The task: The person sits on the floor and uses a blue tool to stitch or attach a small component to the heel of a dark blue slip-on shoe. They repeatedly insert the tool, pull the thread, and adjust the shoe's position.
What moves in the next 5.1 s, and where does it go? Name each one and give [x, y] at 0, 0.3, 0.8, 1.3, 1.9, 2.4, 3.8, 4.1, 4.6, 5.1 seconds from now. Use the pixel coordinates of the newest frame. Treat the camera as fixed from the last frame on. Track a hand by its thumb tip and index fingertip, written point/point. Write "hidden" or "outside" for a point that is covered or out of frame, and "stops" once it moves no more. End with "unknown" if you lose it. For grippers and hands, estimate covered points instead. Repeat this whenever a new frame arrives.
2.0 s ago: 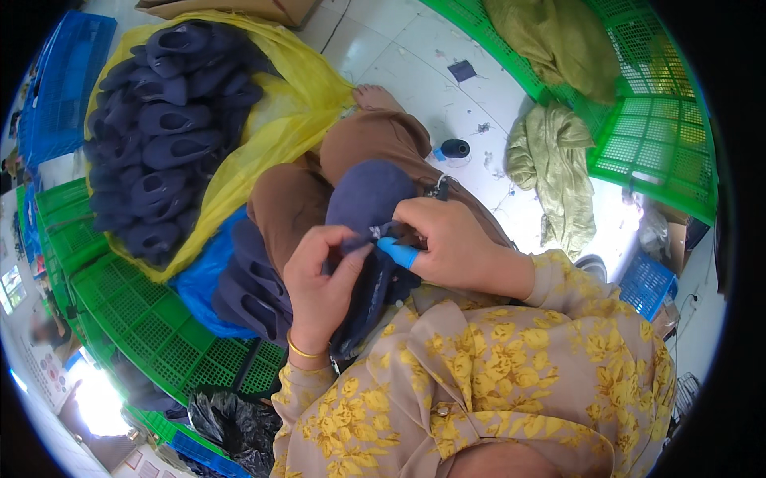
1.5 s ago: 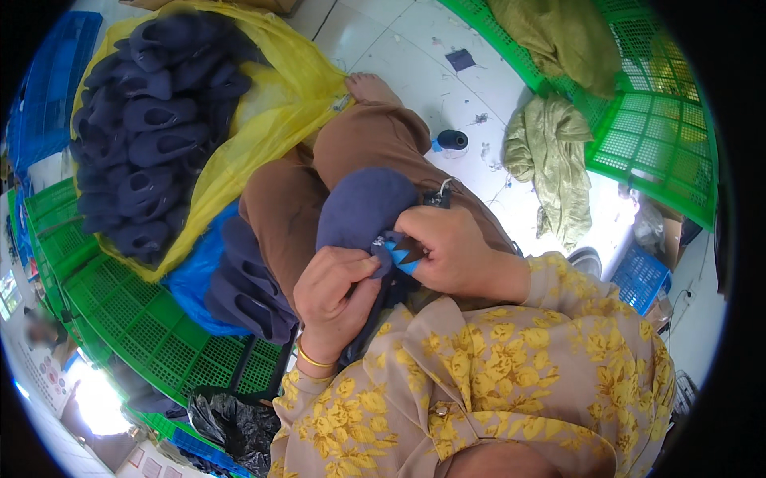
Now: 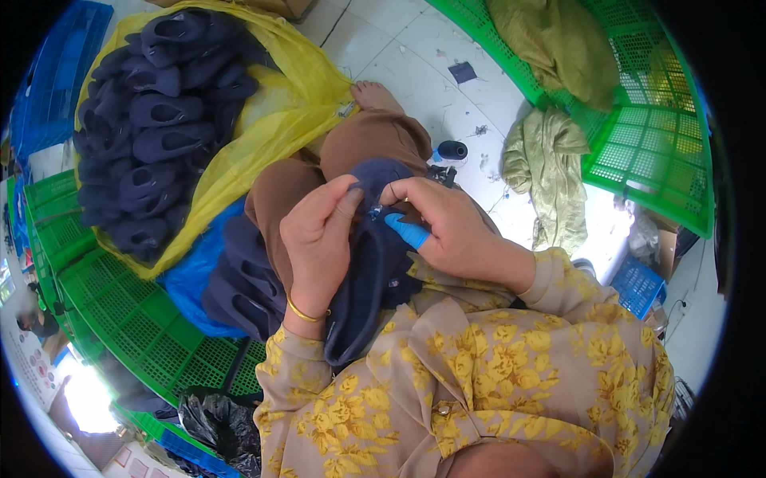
black thread snips: [431, 194] [424, 192] [426, 188] [451, 213] [428, 194] [431, 231] [446, 175] [431, 165] [432, 173] [433, 175]
left hand: [359, 197]/[356, 184] [366, 186]/[373, 184] [323, 194]/[347, 191] [375, 240]/[369, 226] [370, 240]/[367, 215] [375, 252]/[367, 227] [374, 271]/[374, 263] [378, 247]/[362, 240] [400, 268]/[387, 272] [400, 269]/[393, 260]
right hand: [396, 221]/[391, 200] [382, 223]/[391, 190] [395, 214]/[406, 208] [416, 227]/[418, 218] [403, 237]/[390, 210] [409, 249]/[394, 237] [413, 194]/[412, 176] [389, 196]/[393, 164] [392, 200]/[398, 173] [390, 207]/[395, 175]

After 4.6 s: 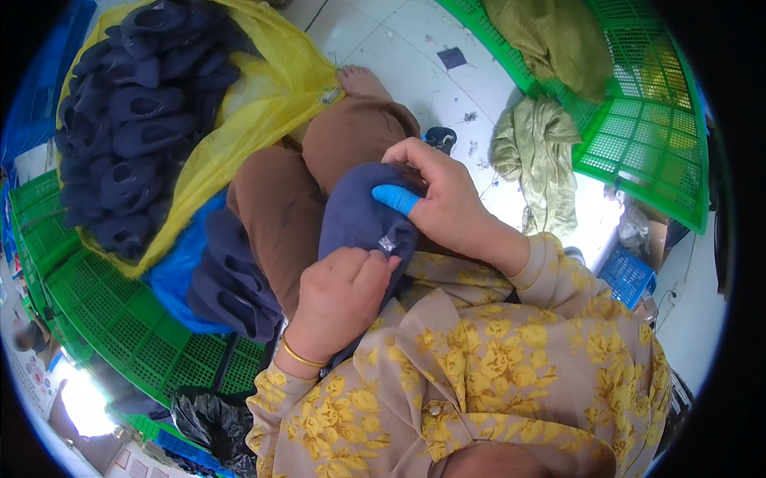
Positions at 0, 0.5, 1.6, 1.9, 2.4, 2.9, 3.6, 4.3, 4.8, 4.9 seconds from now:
dark blue slip-on shoe with bow: [371, 234] [367, 236] [374, 229] [375, 234] [383, 238] [385, 240] [381, 244] stops
black thread snips: [426, 165] [428, 167] [430, 236] [417, 238] [444, 211] [433, 211] [435, 185] [469, 194] [438, 155] [436, 158]
left hand: [393, 265]/[380, 270] [393, 267]/[386, 257] [369, 260]/[372, 245] [358, 247]/[353, 224] [366, 242]/[371, 229] [381, 236]/[368, 222] [364, 230]/[372, 216] [338, 207]/[344, 201] [360, 225]/[363, 207] [343, 225]/[352, 206]
right hand: [383, 193]/[390, 165] [382, 201]/[387, 167] [393, 265]/[407, 253] [386, 260]/[409, 250] [412, 245]/[433, 244] [393, 268]/[425, 241] [396, 203]/[413, 211] [425, 223]/[428, 196] [401, 180]/[395, 149] [400, 188]/[390, 159]

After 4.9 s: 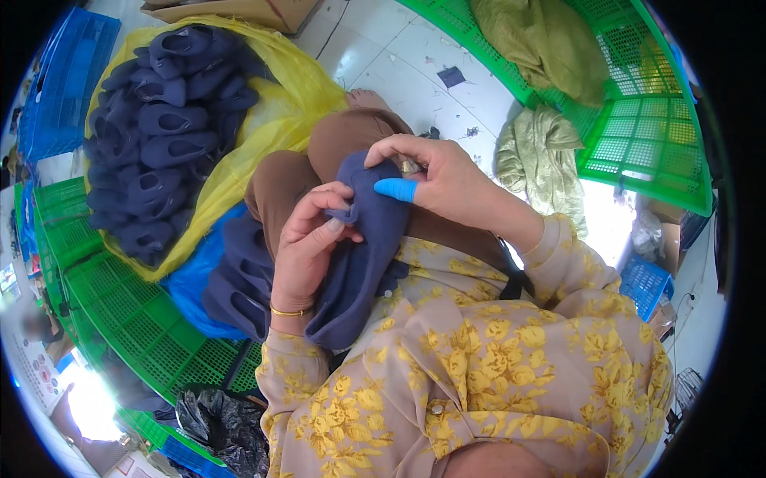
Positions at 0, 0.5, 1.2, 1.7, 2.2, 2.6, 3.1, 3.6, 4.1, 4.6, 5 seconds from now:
dark blue slip-on shoe with bow: [369, 241] [362, 243] [362, 243] [365, 238] [373, 231] [374, 234] [379, 219] [379, 226] [381, 227] [377, 236] [376, 238]
black thread snips: [416, 158] [409, 186] [425, 186] [458, 190] [415, 223] [452, 239] [470, 235] [476, 231] [452, 245] [482, 135] [422, 206]
left hand: [337, 220]/[344, 203] [342, 231]/[341, 199] [345, 186]/[350, 191] [340, 174]/[342, 192] [353, 166]/[347, 186] [344, 183]/[342, 199] [380, 242]/[379, 224] [370, 231]/[366, 211] [368, 229]/[366, 216] [356, 206]/[358, 196] [357, 199]/[360, 192]
right hand: [385, 186]/[376, 161] [411, 216]/[404, 202] [379, 206]/[395, 213] [395, 206]/[440, 220] [383, 257]/[423, 249] [410, 260]/[451, 259] [432, 259]/[467, 255] [429, 257]/[470, 248] [416, 271]/[458, 274] [476, 146]/[468, 121] [420, 216]/[415, 211]

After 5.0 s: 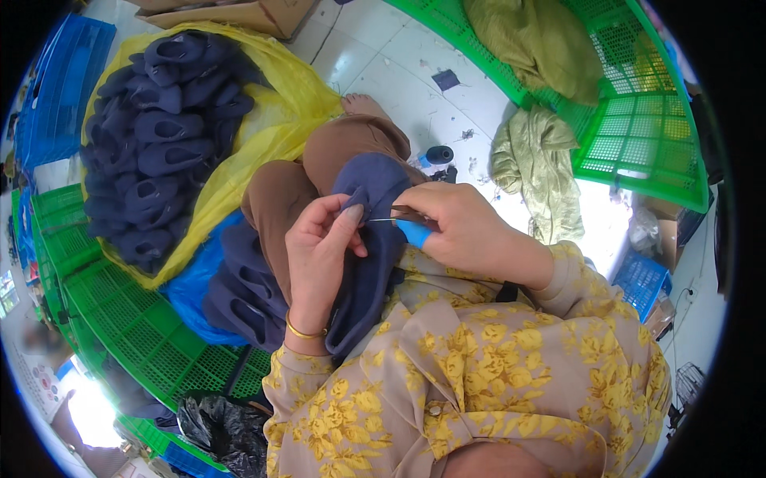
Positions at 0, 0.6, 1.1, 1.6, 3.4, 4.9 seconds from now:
dark blue slip-on shoe with bow: [373, 245] [373, 241] [372, 243] [372, 244] [367, 254] [382, 219]
black thread snips: [419, 213] [411, 210] [415, 211] [410, 211] [379, 202] hidden
left hand: [354, 208]/[357, 200] [354, 205]/[357, 199] [351, 208]/[357, 200] [349, 208]/[357, 201] [356, 204]/[365, 198] [372, 182]/[372, 185]
right hand: [417, 223]/[411, 218] [412, 225]/[407, 216] [411, 229]/[394, 215] [407, 226]/[389, 215] [374, 220]/[376, 193] unknown

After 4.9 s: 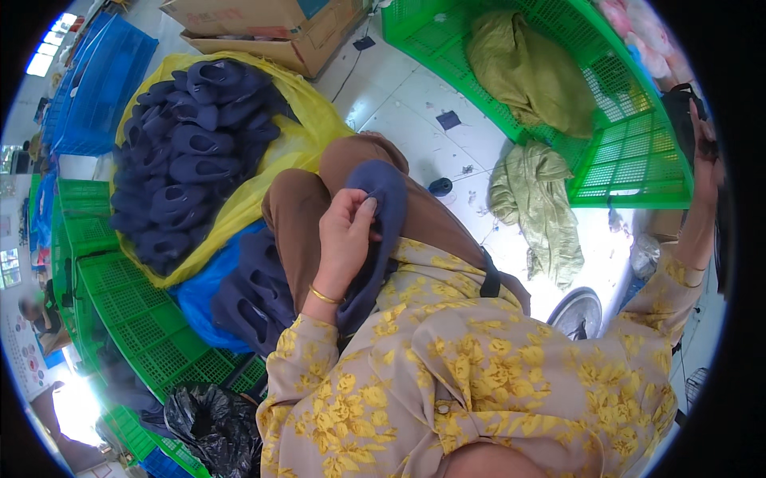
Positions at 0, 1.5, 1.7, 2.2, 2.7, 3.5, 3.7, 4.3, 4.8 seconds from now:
black thread snips: [706, 146] [431, 193] [423, 233] [417, 265] [403, 218] [450, 159] [515, 167] [553, 167] [604, 150]
left hand: [373, 199]/[373, 202] [363, 208]/[361, 202] [366, 208]/[361, 205] [385, 229]/[378, 227] [371, 237]/[372, 233] [354, 228]/[357, 226] [350, 230]/[353, 229] [366, 217]/[344, 226] [367, 219]/[361, 221]

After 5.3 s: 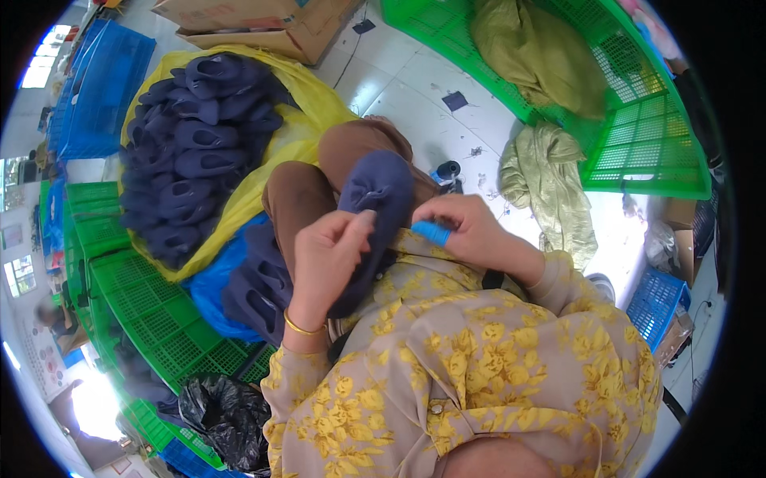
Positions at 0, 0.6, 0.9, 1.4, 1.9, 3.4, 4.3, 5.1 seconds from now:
dark blue slip-on shoe with bow: [375, 225] [374, 224] [376, 220] [380, 208] [381, 210] [378, 222] [341, 217] [314, 236]
black thread snips: [445, 206] [408, 207] [415, 207] [509, 124] [589, 134] [404, 194] [415, 181] [345, 194]
left hand: [367, 220]/[369, 232] [360, 225]/[359, 228] [374, 225]/[377, 225] [379, 221]/[374, 219] [369, 214]/[366, 212] [367, 206]/[365, 204] [314, 221]/[307, 213] [294, 241]/[289, 239]
right hand: [422, 233]/[418, 223] [411, 221]/[384, 219] [403, 228]/[392, 220] [496, 110]/[484, 105] [589, 117]/[585, 112] [410, 217]/[406, 205] [376, 204]/[386, 192] [322, 215]/[328, 199]

